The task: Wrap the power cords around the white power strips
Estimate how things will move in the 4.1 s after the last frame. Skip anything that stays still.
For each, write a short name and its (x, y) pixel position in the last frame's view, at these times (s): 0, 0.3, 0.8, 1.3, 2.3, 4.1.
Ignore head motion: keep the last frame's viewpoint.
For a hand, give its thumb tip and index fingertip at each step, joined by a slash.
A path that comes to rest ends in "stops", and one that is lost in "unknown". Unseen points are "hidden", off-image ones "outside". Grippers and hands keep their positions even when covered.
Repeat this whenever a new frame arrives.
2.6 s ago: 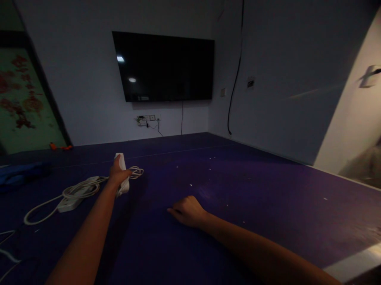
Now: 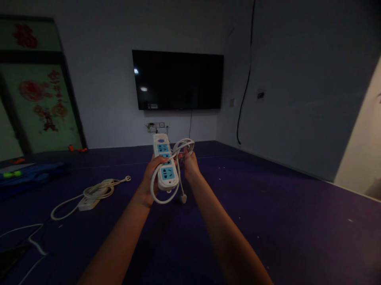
white power strip with blue sockets and cord: (165, 162) (168, 166) (172, 194) (179, 203) (181, 206) (168, 208)
left hand: (170, 159)/(174, 152) (169, 155)/(172, 155) (180, 189)/(179, 184) (187, 201)/(185, 192) (179, 175)/(178, 165) (160, 153)/(149, 150)
right hand: (184, 144)/(181, 150) (202, 139)/(202, 143) (200, 145)/(199, 148) (194, 150)/(193, 152) (186, 156)/(188, 158) (161, 179)/(181, 131)

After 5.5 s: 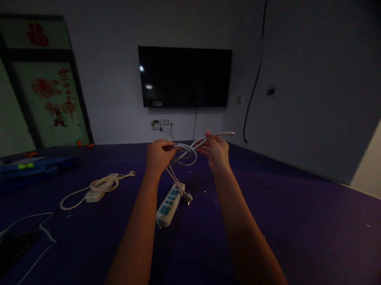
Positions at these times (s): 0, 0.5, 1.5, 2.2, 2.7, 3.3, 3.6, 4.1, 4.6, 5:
white power strip with blue sockets and cord: (170, 204) (170, 204) (171, 204) (170, 204) (170, 204) (170, 204) (170, 204) (173, 203) (170, 205) (163, 209)
left hand: (180, 146)/(177, 145) (182, 152)/(176, 147) (182, 154)/(180, 143) (175, 155)/(174, 151) (154, 132)/(153, 130) (129, 134)/(138, 132) (129, 136)/(141, 133) (191, 154)/(192, 168) (172, 148)/(168, 160) (153, 145)/(149, 156)
right hand: (206, 129)/(206, 137) (206, 133)/(205, 139) (184, 144)/(184, 149) (186, 150)/(187, 156) (190, 153)/(191, 156) (195, 163)/(194, 160) (197, 152)/(196, 154) (216, 146)/(208, 146) (213, 153)/(211, 152) (222, 152)/(218, 150)

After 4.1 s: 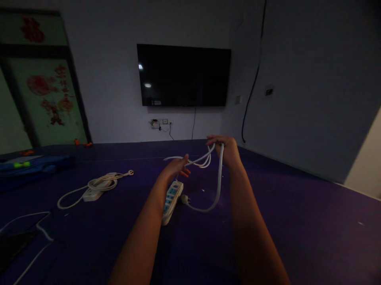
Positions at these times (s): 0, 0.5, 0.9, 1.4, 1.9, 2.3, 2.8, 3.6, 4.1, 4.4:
white power strip with blue sockets and cord: (171, 202) (168, 203) (161, 208) (161, 207) (160, 207) (160, 208) (160, 207) (159, 198) (175, 195) (162, 185)
left hand: (189, 153)/(190, 168) (171, 147)/(167, 160) (151, 144)/(147, 155) (146, 144)/(142, 156) (162, 148)/(158, 157) (163, 149)/(161, 158) (186, 171)/(180, 175) (161, 208)/(154, 190) (174, 207)/(166, 185) (156, 197)/(161, 179)
right hand: (214, 145)/(206, 146) (211, 153)/(209, 152) (219, 152)/(216, 149) (216, 112)/(214, 104) (199, 119)/(190, 115) (203, 169)/(193, 167) (186, 183)/(189, 161) (197, 187)/(193, 186) (200, 197)/(189, 185) (184, 207)/(174, 204)

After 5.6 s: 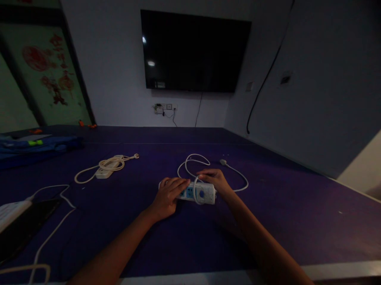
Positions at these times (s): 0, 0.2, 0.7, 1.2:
white power strip with blue sockets and cord: (190, 192) (190, 185) (178, 175) (175, 173)
left hand: (175, 196)/(191, 181) (178, 193)/(186, 175) (168, 188)/(171, 168) (170, 184)/(167, 166)
right hand: (198, 177)/(197, 175) (194, 177)/(192, 176) (185, 183)/(182, 186) (185, 188)/(181, 189)

